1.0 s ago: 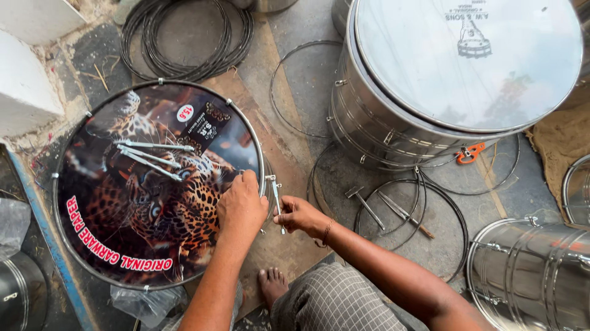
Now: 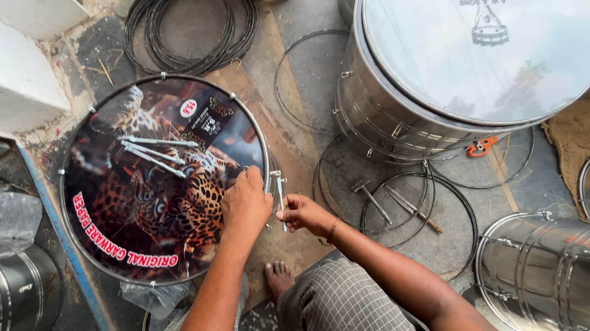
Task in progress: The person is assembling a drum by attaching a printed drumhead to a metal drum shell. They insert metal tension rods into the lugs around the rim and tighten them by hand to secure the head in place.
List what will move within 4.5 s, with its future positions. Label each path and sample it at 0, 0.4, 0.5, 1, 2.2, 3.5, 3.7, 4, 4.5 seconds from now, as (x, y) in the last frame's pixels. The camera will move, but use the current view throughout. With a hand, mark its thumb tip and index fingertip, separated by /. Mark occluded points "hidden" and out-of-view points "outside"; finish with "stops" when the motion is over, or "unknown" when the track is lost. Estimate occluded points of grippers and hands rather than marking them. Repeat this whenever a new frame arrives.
hooked metal tension rod: (280, 202) (281, 202) (282, 202) (295, 200) (183, 191) (182, 192) (182, 193) (175, 192) (181, 191)
left hand: (267, 194)/(254, 181) (268, 194)/(254, 180) (268, 194)/(254, 180) (271, 190)/(254, 180) (191, 188)/(191, 187) (184, 190)/(185, 188) stops
right hand: (278, 215)/(281, 213) (281, 209)/(284, 212) (280, 207)/(283, 212) (291, 212)/(301, 214) (209, 228)/(213, 211) (206, 225)/(220, 207) (205, 227)/(216, 211) (202, 226)/(213, 208) (209, 223)/(217, 206)

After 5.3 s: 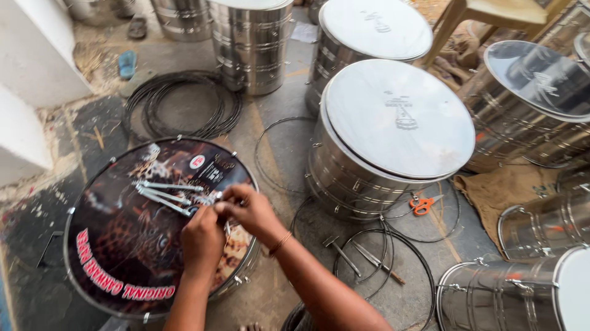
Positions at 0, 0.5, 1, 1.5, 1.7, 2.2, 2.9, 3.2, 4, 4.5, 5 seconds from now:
drum with leopard-print head: (161, 227) (161, 227) (161, 227) (161, 227) (161, 227) (161, 227) (169, 212) (175, 212) (174, 217) stops
hooked metal tension rod: (215, 200) (272, 201) (263, 203) (256, 207) (254, 207) (256, 205) (265, 217) (266, 217) hidden hidden hidden
left hand: (218, 210)/(216, 212) (232, 189)/(222, 184) (239, 188)/(228, 183) (253, 204)/(248, 202) (252, 205)/(248, 202) (252, 191)/(247, 193) (286, 191)/(272, 178) (288, 195)/(271, 180) (288, 198)/(270, 185) stops
right hand: (219, 205)/(223, 201) (272, 194)/(276, 189) (260, 205)/(266, 198) (257, 212)/(259, 203) (256, 212)/(258, 202) (281, 232)/(277, 229) (261, 231)/(263, 227) (262, 227)/(265, 219) (263, 224)/(267, 217) (264, 225)/(266, 217) (265, 221)/(266, 208)

